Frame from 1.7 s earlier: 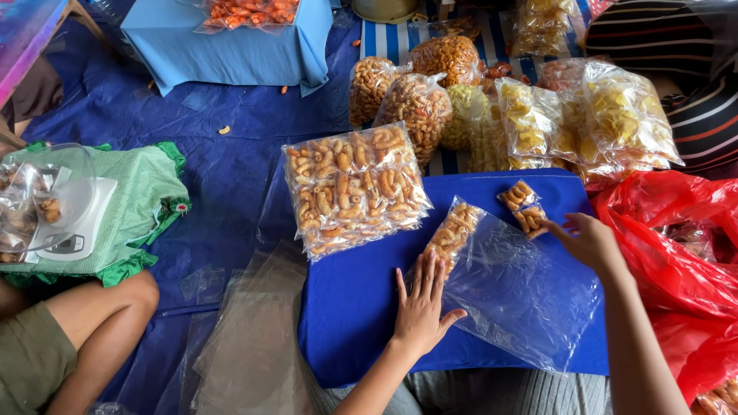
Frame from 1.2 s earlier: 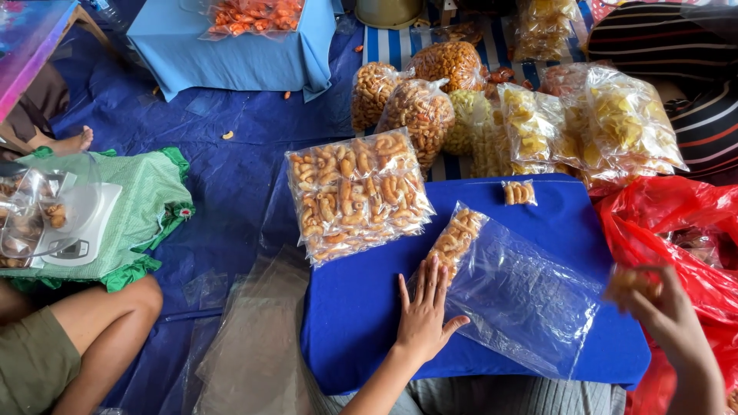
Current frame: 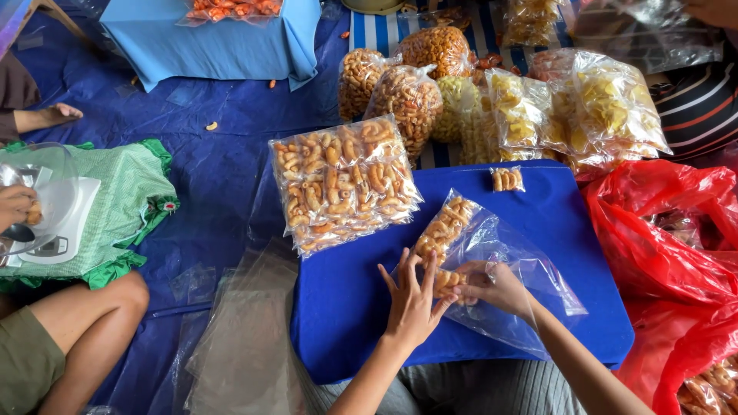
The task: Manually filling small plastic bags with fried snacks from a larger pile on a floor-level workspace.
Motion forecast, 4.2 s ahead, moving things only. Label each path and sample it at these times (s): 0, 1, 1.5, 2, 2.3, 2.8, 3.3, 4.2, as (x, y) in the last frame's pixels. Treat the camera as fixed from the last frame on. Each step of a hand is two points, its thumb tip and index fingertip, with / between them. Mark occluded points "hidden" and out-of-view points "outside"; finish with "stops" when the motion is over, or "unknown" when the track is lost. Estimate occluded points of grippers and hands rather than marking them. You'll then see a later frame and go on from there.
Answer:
small packet of fried snacks: (506, 179) (506, 179) (506, 179) (506, 179) (506, 179) (506, 179) (506, 179) (536, 301)
right hand: (454, 292)/(452, 281) (427, 273)/(436, 265) (425, 271)/(437, 259) (433, 276)/(426, 271) (449, 265)/(438, 263) (504, 286)/(482, 274) (546, 190)/(542, 166) (538, 310)/(539, 300)

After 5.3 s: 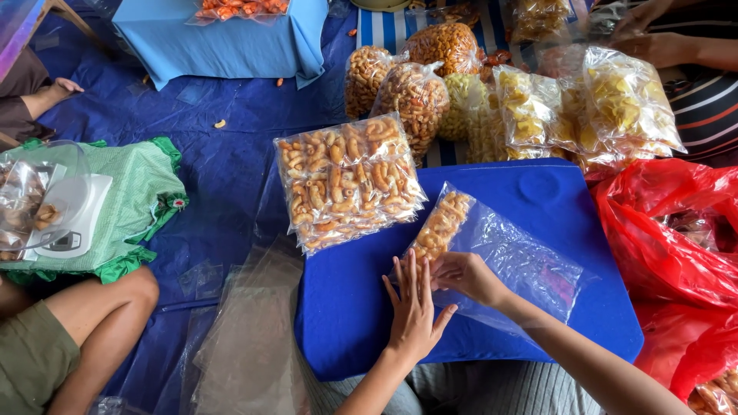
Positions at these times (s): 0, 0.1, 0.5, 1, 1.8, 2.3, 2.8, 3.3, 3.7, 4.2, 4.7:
large clear plastic bag: (498, 263) (498, 263) (495, 262) (494, 264) (500, 273) (513, 288) (514, 288) (512, 286) stops
left hand: (459, 304)/(425, 259) (460, 304)/(426, 259) (466, 309)/(426, 261) (464, 305)/(424, 259) (449, 267)/(446, 229) (448, 267)/(461, 229) stops
right hand: (429, 287)/(425, 278) (426, 284)/(423, 277) (426, 277)/(427, 274) (429, 287)/(421, 279) (449, 299)/(447, 292) (446, 299)/(449, 293) (449, 290)/(449, 288) (448, 287)/(453, 274) (450, 283)/(455, 248) (451, 281)/(458, 235) (453, 277)/(464, 225)

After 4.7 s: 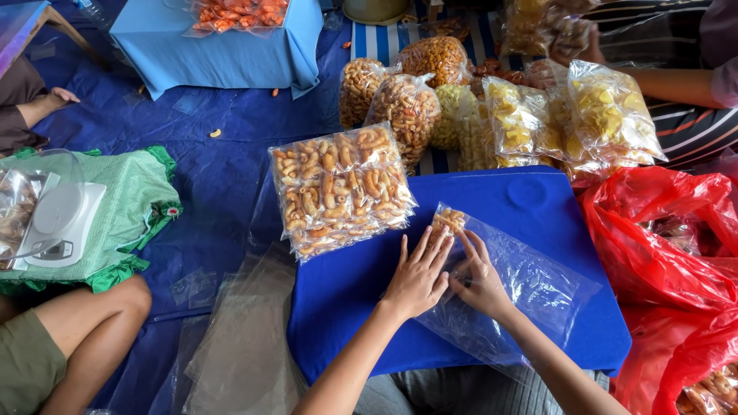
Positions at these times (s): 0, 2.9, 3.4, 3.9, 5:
large clear plastic bag: (503, 286) (494, 278) (494, 278) (485, 278) (480, 279)
small packet of fried snacks: hidden hidden (553, 301) (525, 287) (467, 279)
small packet of fried snacks: hidden hidden hidden (561, 286) (493, 288)
left hand: (444, 275)/(454, 238) (444, 265)/(445, 226) stops

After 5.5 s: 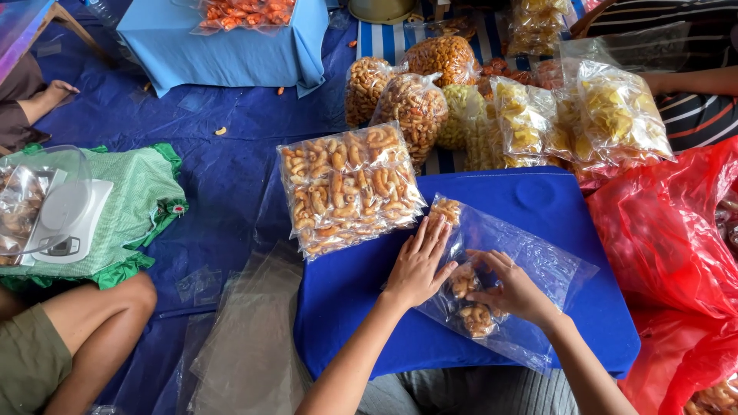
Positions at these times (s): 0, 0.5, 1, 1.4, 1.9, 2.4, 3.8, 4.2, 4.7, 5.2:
small packet of fried snacks: (464, 281) (456, 284) (471, 240) (475, 238) (476, 228) hidden (472, 224) stops
small packet of fried snacks: (498, 305) (508, 309) (508, 309) (508, 309) (508, 309) (508, 309) (483, 259) (474, 245) (473, 248) hidden
left hand: (456, 265)/(450, 227) (458, 272)/(450, 232) (468, 275)/(453, 233) (459, 246)/(462, 211) (462, 246)/(470, 214) (466, 252)/(479, 223) (471, 255)/(458, 214) (472, 257)/(462, 217) (475, 262)/(472, 221) (472, 260)/(472, 221)
right hand: (466, 300)/(469, 256) (460, 282)/(462, 273) (476, 243)/(481, 243) (483, 244)/(488, 243) (473, 252)/(471, 241) (480, 258)/(471, 231) (481, 263)/(484, 251) (467, 253)/(475, 245) (458, 248)/(468, 248) (473, 263)/(476, 247)

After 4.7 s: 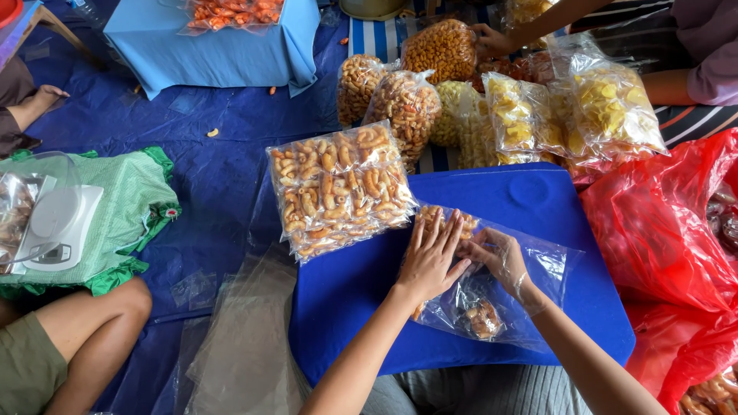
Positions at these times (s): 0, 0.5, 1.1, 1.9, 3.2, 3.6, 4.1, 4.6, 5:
small packet of fried snacks: (482, 319) (482, 319) (484, 291) (467, 260) hidden hidden hidden hidden hidden
right hand: (452, 247)/(462, 247) (467, 262)/(470, 245) (488, 295)/(488, 281) (457, 269)/(464, 256) (456, 263)/(468, 224) (458, 260)/(470, 231) (460, 269)/(470, 232) (462, 270)/(462, 232) (462, 264)/(458, 243)

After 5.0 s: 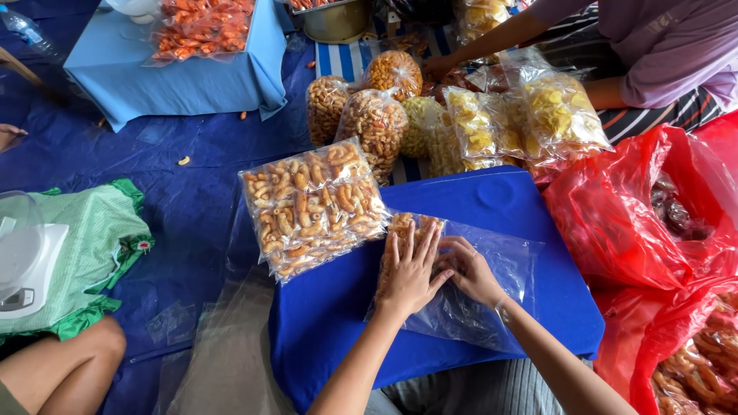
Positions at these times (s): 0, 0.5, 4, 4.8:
small packet of fried snacks: hidden hidden (598, 281) (463, 283)
right hand: (438, 268)/(433, 248) (461, 269)/(442, 255) (598, 284)/(604, 264) (512, 272)/(513, 253)

